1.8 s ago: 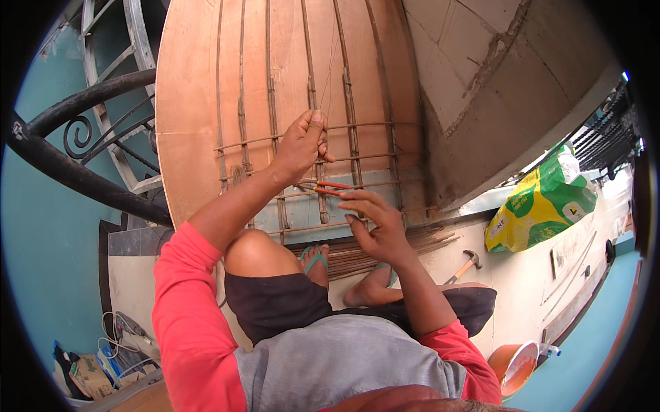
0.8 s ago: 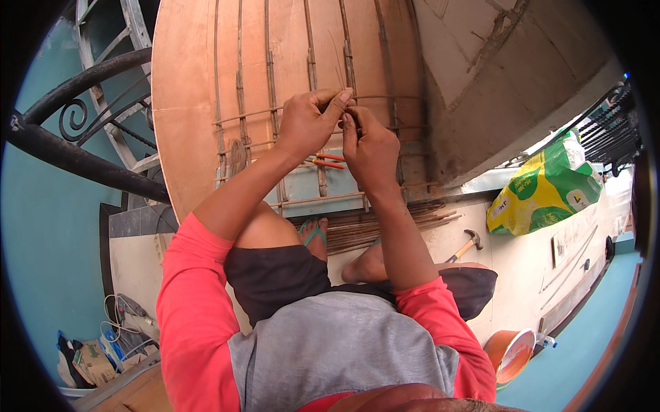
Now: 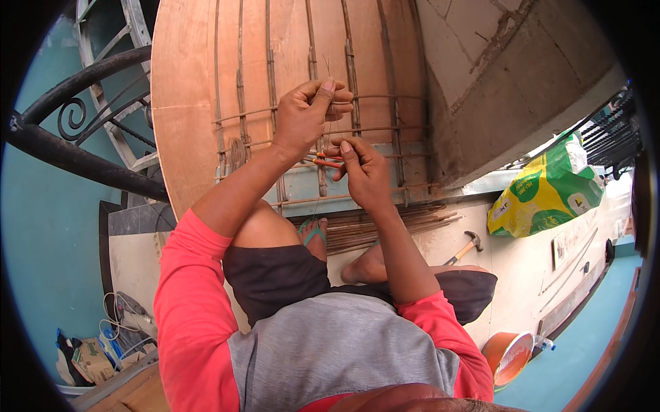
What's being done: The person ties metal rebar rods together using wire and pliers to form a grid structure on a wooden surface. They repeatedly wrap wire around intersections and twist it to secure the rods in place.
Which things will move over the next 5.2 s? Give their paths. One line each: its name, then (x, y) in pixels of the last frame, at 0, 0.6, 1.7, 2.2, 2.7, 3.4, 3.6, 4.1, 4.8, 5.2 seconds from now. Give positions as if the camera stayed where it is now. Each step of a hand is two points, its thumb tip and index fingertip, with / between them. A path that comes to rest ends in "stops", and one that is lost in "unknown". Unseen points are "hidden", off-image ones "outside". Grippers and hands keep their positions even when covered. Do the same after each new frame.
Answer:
thin piece of tie wire: (330, 108) (331, 108) (281, 136) (283, 134) (273, 143) (265, 149) (267, 148) (271, 149) (278, 152) (295, 140)
left hand: (330, 80)/(341, 85) (326, 83)/(335, 90) (244, 65)/(251, 73) (244, 67)/(253, 74) (235, 72)/(243, 78) (221, 80)/(230, 86) (221, 80)/(230, 86) (221, 81)/(228, 86) (230, 78)/(237, 84) (250, 74)/(260, 80)
right hand: (344, 143)/(334, 141) (331, 130)/(316, 135) (322, 188)/(312, 198) (324, 182)/(316, 190) (319, 201)/(313, 206) (319, 210)/(307, 214) (325, 208)/(313, 212) (329, 211)/(321, 221) (343, 219)/(333, 225) (341, 197)/(332, 203)

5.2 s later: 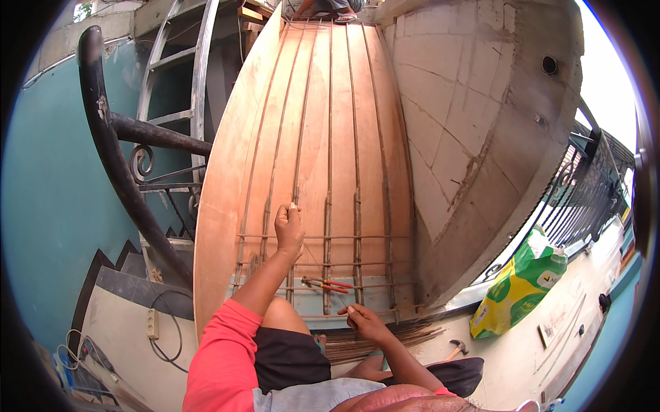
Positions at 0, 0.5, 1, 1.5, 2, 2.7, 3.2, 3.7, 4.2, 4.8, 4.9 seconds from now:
thin piece of tie wire: (318, 263) (333, 261) (344, 259) (350, 256) (347, 261) (382, 275) (388, 273) (382, 276) (384, 278) (383, 282) (381, 282)
left hand: (291, 205)/(298, 211) (320, 210)/(323, 216) (326, 210)/(331, 215) (346, 224)/(351, 231) (350, 245)/(355, 246) (317, 105)/(322, 75) (296, 80)/(314, 48) (300, 76)/(321, 47) (268, 85)/(268, 57) (303, 78)/(322, 52) (303, 75)/(319, 48)
right hand: (348, 309)/(340, 314) (349, 305)/(341, 311) (363, 298)/(356, 307) (359, 279)/(352, 281) (350, 266)/(342, 266) (385, 276)/(376, 277) (391, 274)/(383, 274) (385, 278)/(377, 279) (387, 279)/(378, 281) (384, 283)/(376, 284) (383, 283)/(375, 285)

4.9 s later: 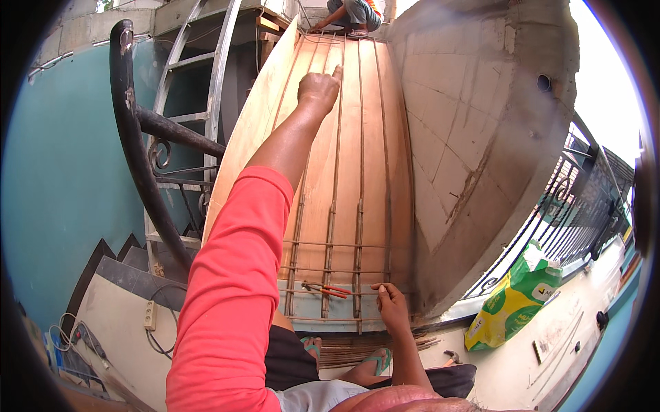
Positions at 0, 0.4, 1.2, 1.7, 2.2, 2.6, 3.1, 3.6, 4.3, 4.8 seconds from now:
thin piece of tie wire: (378, 286) (382, 284) (385, 287) (385, 287) (388, 292) (389, 306) (386, 303) (377, 299) stops
left hand: (316, 88)/(332, 64) (300, 90)/(306, 66) (312, 90)/(320, 65) (316, 89)/(325, 66) (286, 164)/(277, 153) (281, 232)/(262, 223) (299, 189)/(297, 168) (225, 104)/(223, 89) (314, 108)/(315, 92) (343, 106)/(345, 94)
right hand: (381, 287)/(373, 288) (384, 285)/(376, 286) (388, 287)/(380, 288) (388, 288)/(380, 290) (393, 294)/(385, 296) (387, 304)/(381, 307) (385, 303)/(379, 306) (378, 299)/(371, 302) stops

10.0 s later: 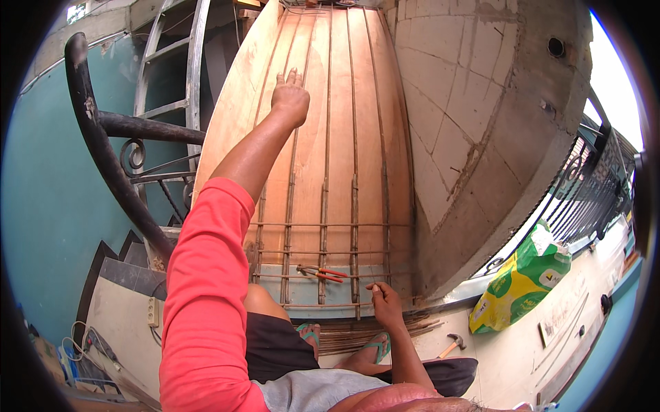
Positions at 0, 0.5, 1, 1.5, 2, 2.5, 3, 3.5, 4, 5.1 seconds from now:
thin piece of tie wire: (373, 285) (373, 286) (370, 287) (370, 288) (376, 286) (383, 286) (384, 283) (396, 286) (401, 289) (401, 290)
left hand: (301, 115)/(296, 94) (296, 120)/(290, 99) (285, 134)/(278, 114) (301, 138)/(296, 113) (343, 122)/(338, 88) (354, 124)/(350, 88) (367, 123)/(356, 88) (377, 186)/(360, 179) (365, 202)/(350, 198) (361, 196)/(350, 197)
right hand: (375, 287)/(369, 289) (375, 287)/(369, 289) (372, 289)/(367, 290) (373, 288)/(367, 290) (378, 287)/(372, 288) (386, 286)/(380, 286) (386, 285)/(380, 285) (400, 288)/(394, 288) stops

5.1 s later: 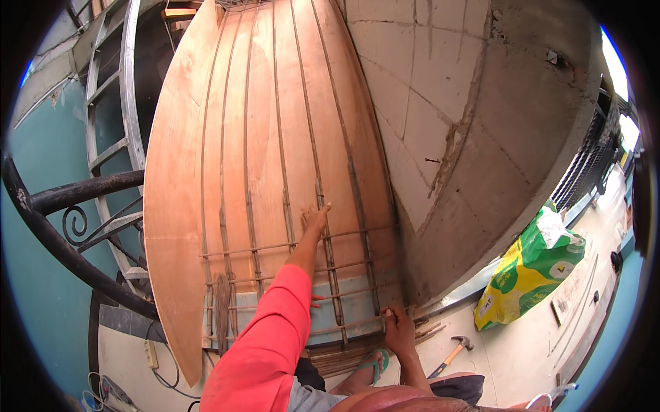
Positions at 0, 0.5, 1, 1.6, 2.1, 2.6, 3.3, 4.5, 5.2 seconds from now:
left hand: (331, 203)/(321, 203) (329, 200)/(329, 204) (337, 192)/(331, 193) (327, 132)/(310, 133) (328, 94)/(305, 90) (329, 88)/(304, 82) (330, 89)/(307, 83) (342, 130)/(321, 118) (307, 125)/(286, 114)

